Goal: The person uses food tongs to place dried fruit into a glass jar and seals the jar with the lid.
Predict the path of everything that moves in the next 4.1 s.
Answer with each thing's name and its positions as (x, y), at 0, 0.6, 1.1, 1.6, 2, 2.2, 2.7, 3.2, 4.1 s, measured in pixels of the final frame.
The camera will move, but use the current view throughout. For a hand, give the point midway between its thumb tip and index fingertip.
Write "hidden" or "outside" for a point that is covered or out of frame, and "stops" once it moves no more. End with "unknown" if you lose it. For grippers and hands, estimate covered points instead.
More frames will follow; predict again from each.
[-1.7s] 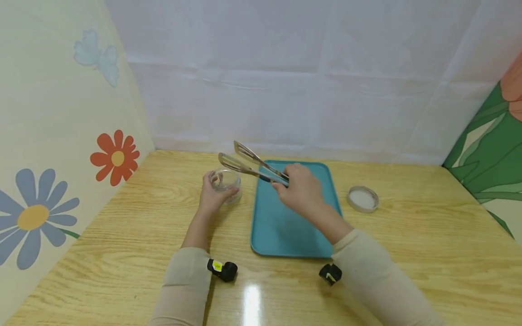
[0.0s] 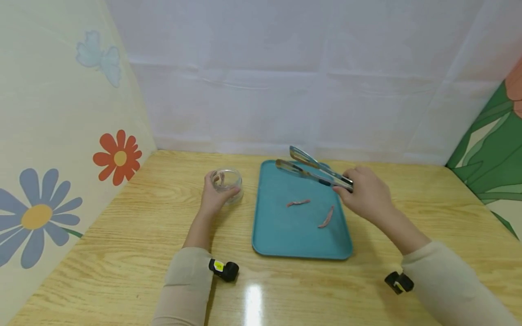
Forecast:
metal food tongs: (318, 172) (323, 192) (327, 201) (328, 203) (328, 204) (329, 205) (331, 206) (338, 191) (328, 166)
thin pink dried fruit strip: (299, 203) (299, 203) (299, 203) (299, 203) (290, 200) (293, 197) (295, 197) (303, 181) (295, 149)
right hand: (330, 187) (337, 205) (339, 210) (340, 213) (341, 215) (343, 217) (345, 217) (352, 206) (339, 184)

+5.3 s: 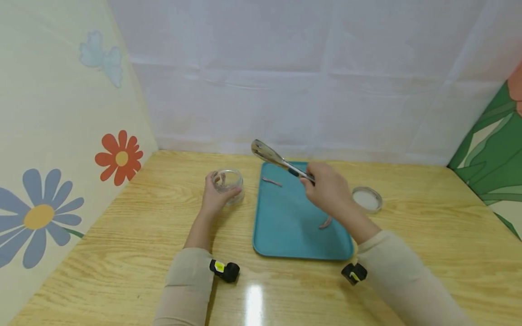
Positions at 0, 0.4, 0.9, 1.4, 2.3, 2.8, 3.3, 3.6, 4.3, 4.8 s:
metal food tongs: (285, 163) (267, 169) (258, 178) (263, 181) (285, 178) (289, 179) (291, 182) (292, 183) (292, 186) (293, 188)
right hand: (295, 182) (279, 186) (270, 193) (273, 195) (294, 192) (298, 192) (300, 196) (301, 197) (300, 200) (302, 202)

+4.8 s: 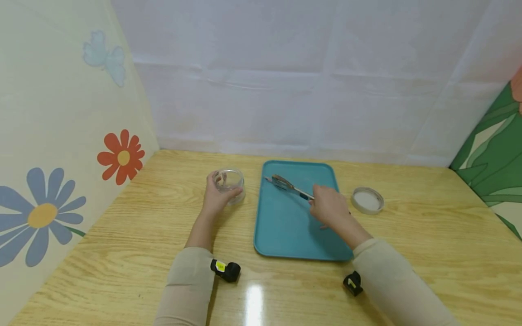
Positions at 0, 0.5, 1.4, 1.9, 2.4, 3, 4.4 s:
metal food tongs: (294, 188) (297, 187) (283, 162) (261, 164) (252, 178) (252, 184) (258, 177)
thin pink dried fruit strip: (268, 179) (271, 178) (252, 142) (228, 142) (221, 160) (221, 173) (222, 180)
right hand: (303, 202) (305, 200) (293, 183) (274, 186) (265, 197) (263, 201) (269, 194)

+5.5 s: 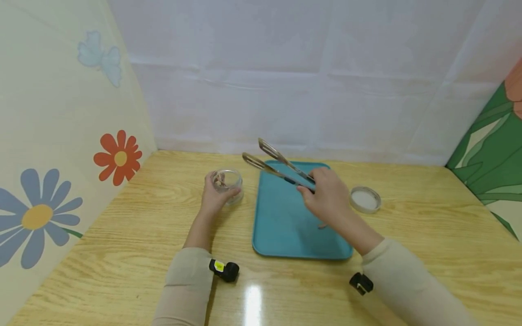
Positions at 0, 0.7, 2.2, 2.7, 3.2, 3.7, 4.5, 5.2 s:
metal food tongs: (284, 168) (311, 173) (354, 209) (360, 222) (362, 234) (358, 232) (351, 228) (351, 228)
curved pink dried fruit strip: (322, 226) (322, 226) (322, 226) (322, 226) (322, 226) (322, 226) (320, 209) (317, 214)
right hand: (293, 185) (324, 190) (368, 227) (374, 242) (375, 253) (371, 251) (364, 248) (366, 248)

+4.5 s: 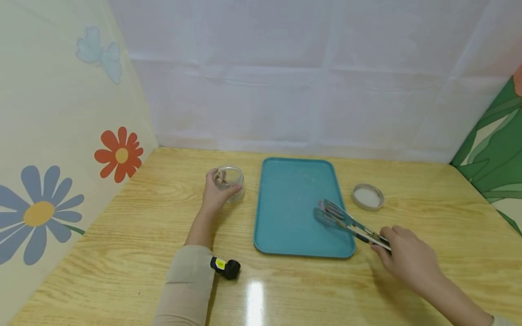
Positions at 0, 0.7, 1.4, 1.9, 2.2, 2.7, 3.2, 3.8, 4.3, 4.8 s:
metal food tongs: (354, 226) (354, 227) (360, 218) (362, 196) (356, 183) (334, 169) (309, 160) (286, 156) (266, 161) (254, 167)
curved pink dried fruit strip: (325, 209) (322, 214) (326, 205) (325, 178) (319, 164) (297, 151) (273, 142) (250, 139) (233, 144) (225, 150)
right hand: (368, 246) (370, 247) (375, 240) (378, 218) (371, 206) (348, 191) (321, 181) (298, 176) (277, 180) (263, 186)

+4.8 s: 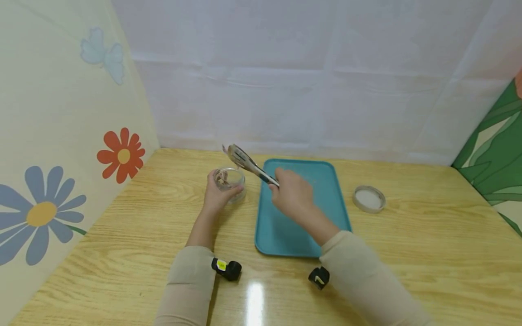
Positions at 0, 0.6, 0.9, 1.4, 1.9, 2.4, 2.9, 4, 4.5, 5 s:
metal food tongs: (255, 168) (250, 178) (251, 180) (253, 182) (254, 183) (254, 175) (267, 169) (313, 165) (333, 165) (357, 170)
curved pink dried fruit strip: (227, 151) (224, 163) (226, 167) (226, 169) (227, 178) stops
right hand: (265, 187) (259, 195) (259, 196) (261, 197) (261, 198) (265, 194) (275, 187) (316, 183) (337, 184) (360, 189)

